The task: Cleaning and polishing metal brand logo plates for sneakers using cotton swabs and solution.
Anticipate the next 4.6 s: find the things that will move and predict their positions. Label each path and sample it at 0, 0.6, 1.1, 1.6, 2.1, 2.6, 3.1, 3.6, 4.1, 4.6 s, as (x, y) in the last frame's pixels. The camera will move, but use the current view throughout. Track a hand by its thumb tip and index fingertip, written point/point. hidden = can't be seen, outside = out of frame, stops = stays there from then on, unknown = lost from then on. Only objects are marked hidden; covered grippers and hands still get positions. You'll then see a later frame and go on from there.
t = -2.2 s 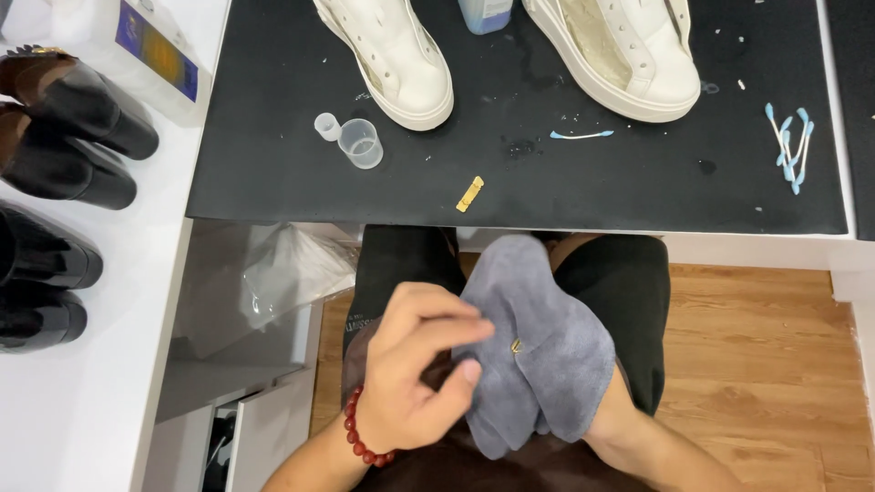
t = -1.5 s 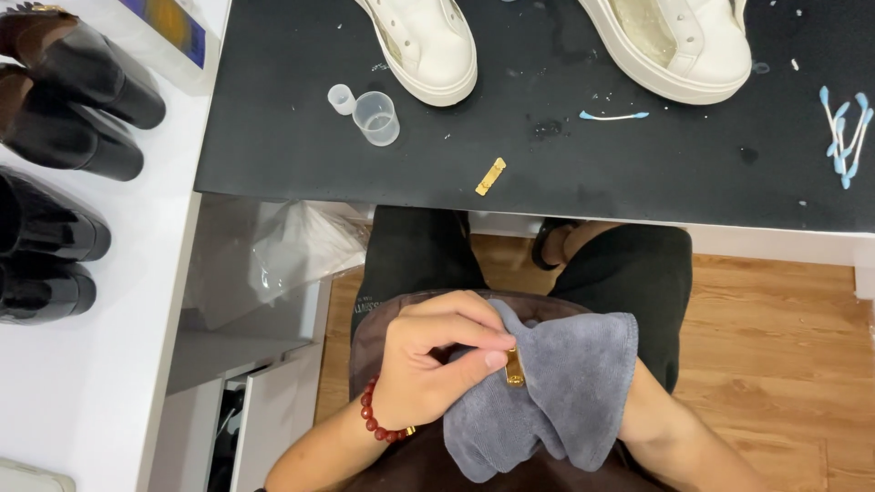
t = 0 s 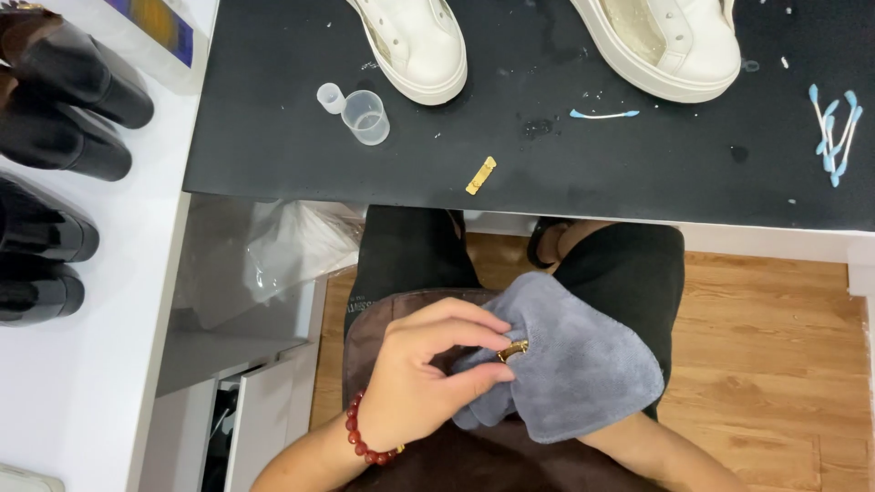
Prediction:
gray microfiber cloth: (563, 358) (565, 351) (569, 358) (565, 349) (569, 345) (569, 339) (577, 362) (571, 367) (557, 327) (553, 321)
gold metal logo plate: (513, 351) (510, 354) (519, 351) (530, 347) (524, 326) (498, 296) (559, 323) (543, 330) (559, 347) (564, 361)
left hand: (507, 375)/(502, 344) (500, 363)/(496, 349) (514, 363)/(508, 353) (520, 356)/(520, 356) (518, 336)/(520, 332) (491, 301)/(492, 297) (543, 335)/(544, 319) (540, 360)/(551, 305) (546, 377)/(550, 344) (554, 385)/(558, 377)
right hand: (537, 386)/(541, 344) (539, 412)/(545, 360) (562, 408)/(559, 374) (590, 337)/(576, 307) (556, 351)/(564, 307) (662, 326)/(617, 280) (606, 346)/(561, 326) (564, 347)/(570, 336) (573, 369)/(581, 361) (563, 378)/(588, 365)

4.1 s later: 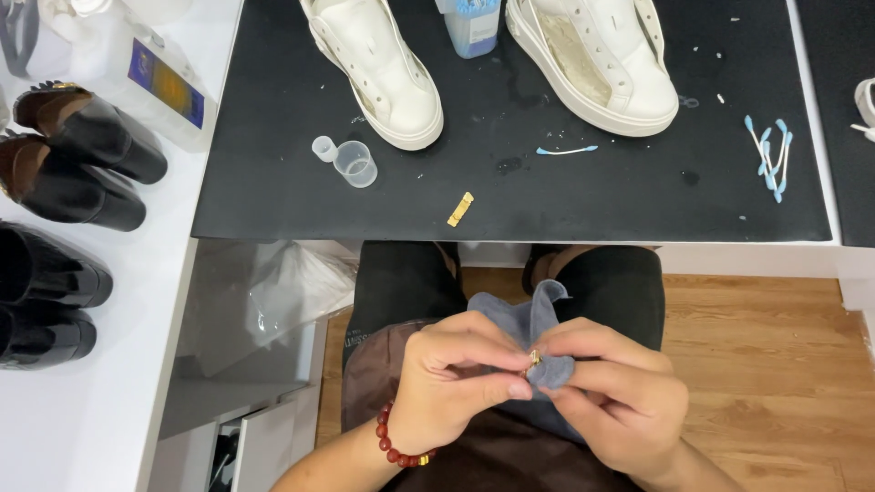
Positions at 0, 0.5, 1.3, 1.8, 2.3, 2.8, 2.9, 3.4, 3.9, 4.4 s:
gray microfiber cloth: (526, 342) (523, 336) (524, 376) (525, 371) (522, 370) (525, 365) (523, 363) (545, 374) (546, 374) (537, 368)
gold metal logo plate: (532, 361) (536, 373) (528, 351) (500, 351) (522, 349) (506, 332) (488, 311) (534, 282) (550, 236) (513, 251)
left hand: (522, 390)/(523, 358) (529, 396)/(529, 386) (518, 364)/(504, 327) (494, 359)/(495, 337) (513, 364)/(511, 351) (506, 345)/(497, 331) (497, 323)/(488, 298) (534, 297)/(529, 263) (534, 256)/(537, 219) (507, 266)/(511, 234)
right hand: (547, 382)/(551, 372) (538, 391)/(556, 375) (538, 349)/(538, 333) (547, 359)/(544, 343) (536, 356)/(534, 335) (555, 318)/(554, 305) (558, 312)/(555, 296) (552, 289)/(557, 265) (567, 244)/(574, 222) (598, 264)/(570, 227)

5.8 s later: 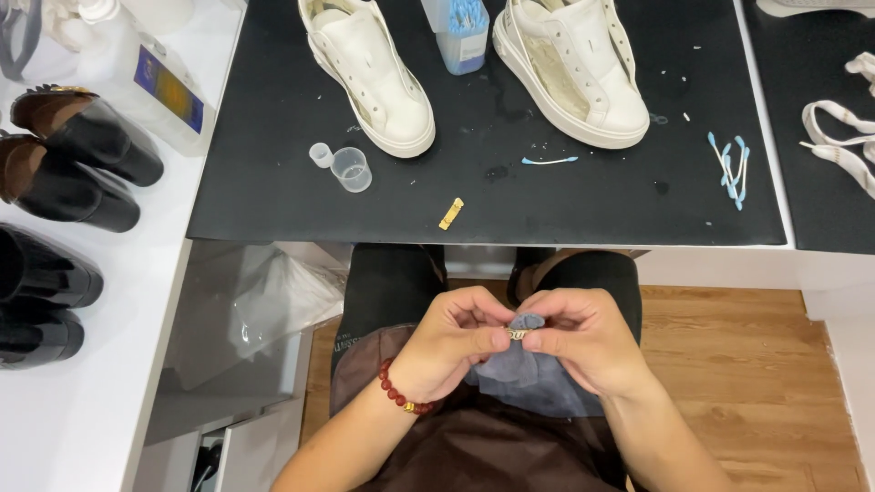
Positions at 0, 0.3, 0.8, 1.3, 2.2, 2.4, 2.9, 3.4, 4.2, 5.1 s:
gray microfiber cloth: (528, 374) (525, 373) (507, 359) (509, 367) (504, 370) (503, 366) (482, 338) (493, 376) (488, 382) (508, 265)
gold metal logo plate: (518, 332) (508, 330) (523, 328) (519, 321) (524, 322) (528, 321) (519, 302) (503, 337) (503, 338) (567, 314)
left hand: (503, 335)/(506, 317) (502, 345)/(506, 315) (478, 316)/(474, 333) (493, 336)/(500, 317) (469, 311)/(510, 308) (468, 322)/(503, 315) (495, 308)/(518, 298) (497, 341)/(497, 332) (492, 327)/(501, 336) (486, 252)/(519, 232)
right hand: (531, 340)/(523, 320) (527, 333)/(516, 316) (544, 331)/(537, 313) (535, 329)/(534, 313) (520, 327)/(527, 308) (524, 332)/(530, 311) (515, 310)/(528, 283) (508, 346)/(512, 325) (506, 354)/(509, 332) (581, 358)/(578, 324)

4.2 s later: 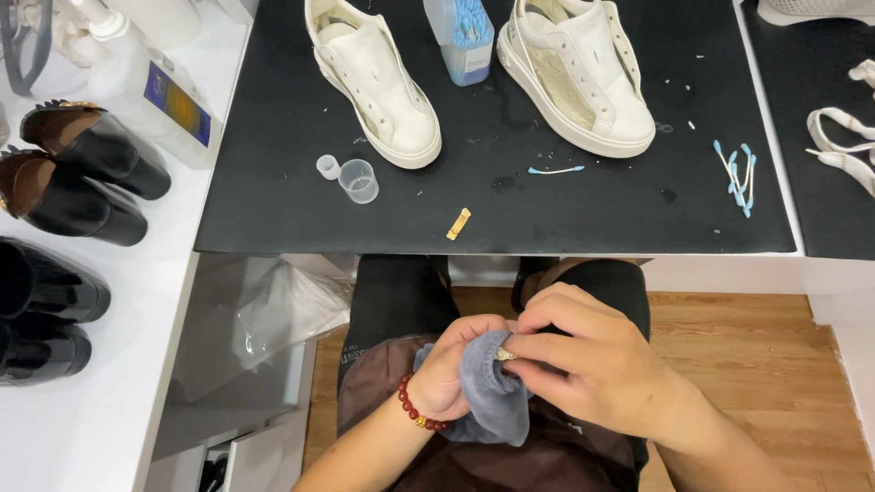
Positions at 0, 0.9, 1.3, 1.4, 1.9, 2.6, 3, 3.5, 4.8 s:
gray microfiber cloth: (489, 394) (509, 273) (508, 337) (501, 326) (565, 358) (539, 371) stops
gold metal logo plate: (506, 354) (570, 332) (589, 321) (590, 311) (607, 331) (535, 231) (499, 144) (516, 116) (316, 177)
blue-tipped cotton swab: (555, 171) (555, 171) (555, 171) (555, 171) (555, 171) (555, 171) (550, 169) (568, 169) (436, 155)
left hand: (494, 341)/(503, 350) (489, 268)/(521, 248) (428, 338)/(469, 335) (392, 323)/(453, 305) (569, 422)/(575, 385) (527, 250)/(534, 227) (500, 157)/(503, 136) (516, 128)/(516, 112) (327, 183)/(315, 165)
right hand: (509, 369)/(512, 348) (585, 376)/(581, 342) (591, 337)/(588, 312) (591, 327)/(591, 302) (611, 359)/(604, 331) (543, 236)/(553, 201) (569, 170)/(565, 150) (573, 164)/(571, 164) (433, 147)/(432, 142)

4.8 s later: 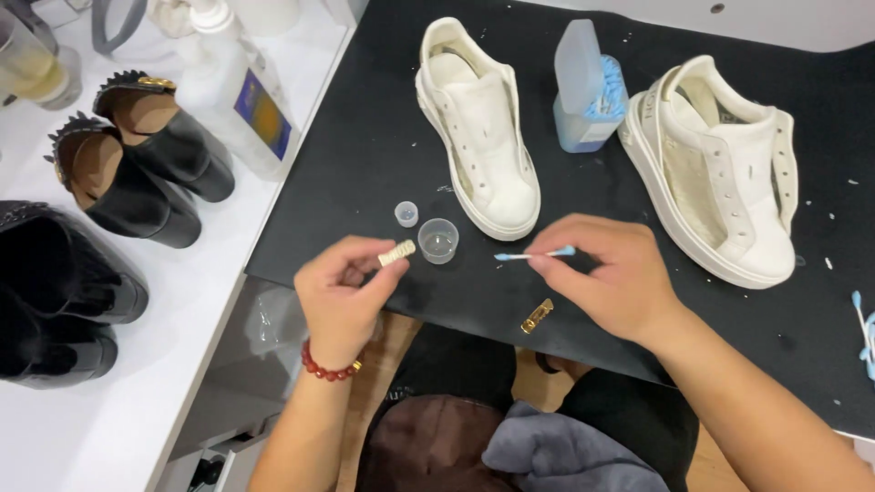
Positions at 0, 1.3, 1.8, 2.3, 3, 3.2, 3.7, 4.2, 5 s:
gold metal logo plate: (396, 253) (387, 260) (424, 255) (631, 237) (644, 230) stops
blue-tipped cotton swab: (535, 254) (425, 243) (529, 214) (694, 251) (679, 282) (680, 285) (685, 292) (691, 292) (652, 272)
left hand: (407, 261)/(399, 240) (388, 270)/(384, 254) (427, 265)/(419, 242) (627, 255)/(632, 225) (640, 243)/(644, 218) (640, 247)/(646, 220) (638, 246)/(641, 222) stops
right hand: (541, 262)/(541, 254) (412, 248)/(415, 249) (515, 215)/(510, 219) (713, 234)/(710, 225) (671, 245)/(694, 228) (670, 243)/(691, 222) (670, 247)/(691, 228) (675, 251)/(693, 229) (654, 249)/(676, 225)

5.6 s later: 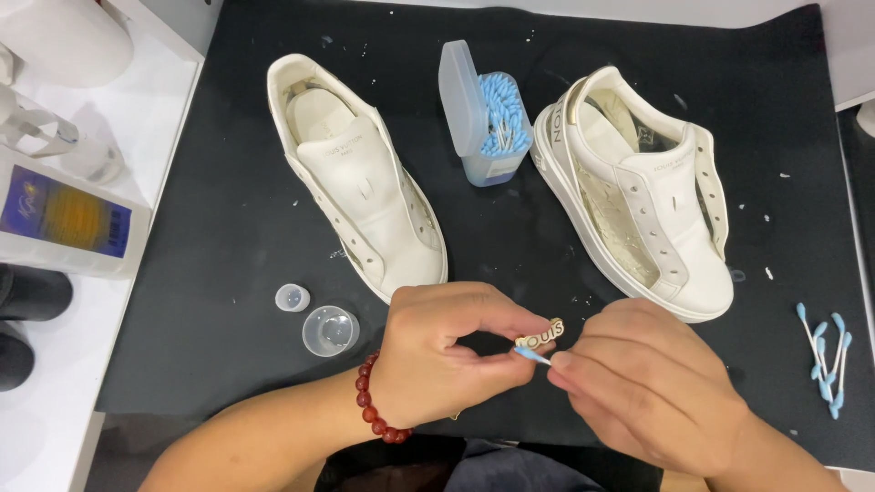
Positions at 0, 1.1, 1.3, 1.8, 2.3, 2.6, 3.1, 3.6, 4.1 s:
gold metal logo plate: (539, 336) (527, 309) (539, 319) (539, 328) (540, 323) (540, 324) (540, 321) (534, 318) (535, 316)
blue-tipped cotton swab: (544, 361) (556, 323) (559, 329) (547, 336) (542, 339) (555, 335) (569, 328) stops
left hand: (537, 350)/(540, 321) (516, 319)/(525, 298) (538, 331)/(542, 308) (540, 344)/(546, 318) (533, 340)/(544, 314) (538, 337)/(543, 314) (540, 336)/(543, 312) (534, 335)/(536, 313) (532, 330)/(534, 308)
right hand: (550, 365)/(567, 347) (558, 315)/(581, 314) (564, 333)/(578, 328) (560, 343)/(565, 329) (560, 354)/(563, 333) (568, 351)/(572, 329) (581, 336)/(590, 320) (583, 324)/(593, 315) (587, 316)/(603, 312)

